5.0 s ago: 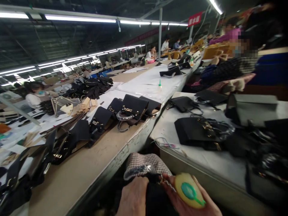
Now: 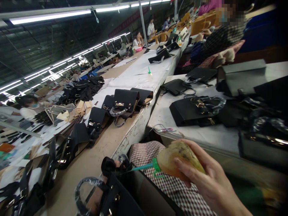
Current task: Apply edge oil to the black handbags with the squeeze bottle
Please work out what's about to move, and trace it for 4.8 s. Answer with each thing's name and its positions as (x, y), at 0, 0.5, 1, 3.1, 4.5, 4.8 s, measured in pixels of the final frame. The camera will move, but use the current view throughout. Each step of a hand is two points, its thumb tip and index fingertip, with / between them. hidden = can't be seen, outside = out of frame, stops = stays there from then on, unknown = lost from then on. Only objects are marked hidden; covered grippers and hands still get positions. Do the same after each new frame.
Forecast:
yellowish squeeze bottle with green nozzle: (176, 160) (169, 162) (187, 159) (188, 179) (178, 161) (179, 167)
right hand: (174, 155)/(174, 146) (168, 162)/(168, 148) (186, 156)/(186, 146) (185, 180)/(183, 171) (175, 162)/(176, 155) (176, 167)/(176, 159)

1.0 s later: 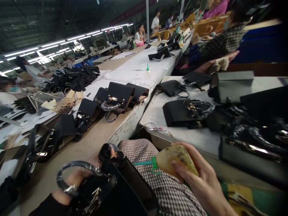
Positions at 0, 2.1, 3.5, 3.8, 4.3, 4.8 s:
yellowish squeeze bottle with green nozzle: (173, 161) (171, 178) (164, 161) (164, 166) (168, 165) (165, 176)
black handbag with gold clasp and wrapped handles: hidden hidden (124, 188) (124, 189) (123, 193) (119, 200)
right hand: (173, 158)/(174, 147) (168, 179)/(167, 171) (161, 161)/(163, 154) (161, 165)/(162, 158) (165, 161)/(167, 158) (161, 171)/(164, 171)

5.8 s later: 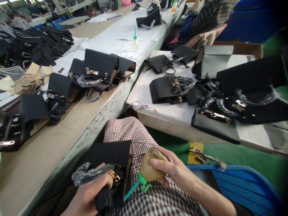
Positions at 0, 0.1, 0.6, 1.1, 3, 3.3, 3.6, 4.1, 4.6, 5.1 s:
yellowish squeeze bottle with green nozzle: (151, 166) (153, 162) (151, 147) (156, 159) (178, 127) (170, 129) (165, 124) (154, 116) (153, 123) (154, 122)
black handbag with gold clasp and wrapped handles: (107, 171) (107, 172) (107, 170) (107, 167) (100, 160) (109, 148) (114, 139) stops
left hand: (107, 183)/(106, 194) (107, 182)/(104, 195) (107, 181)/(103, 193) (106, 177)/(101, 189) (71, 157)/(72, 156) (91, 137)/(92, 136) (103, 122)/(104, 120) stops
right hand: (150, 159)/(149, 160) (150, 157)/(150, 157) (148, 146)/(150, 142) (154, 157)/(153, 154) (184, 123)/(176, 118) (175, 123)/(169, 119) (165, 123)/(167, 116) (152, 117)/(156, 109) (152, 123)/(154, 116) (153, 122)/(156, 115)

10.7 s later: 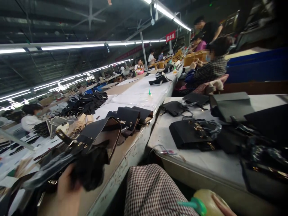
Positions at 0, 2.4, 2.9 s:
yellowish squeeze bottle with green nozzle: hidden (219, 126) outside
black handbag with gold clasp and wrapped handles: (191, 134) (173, 150) outside

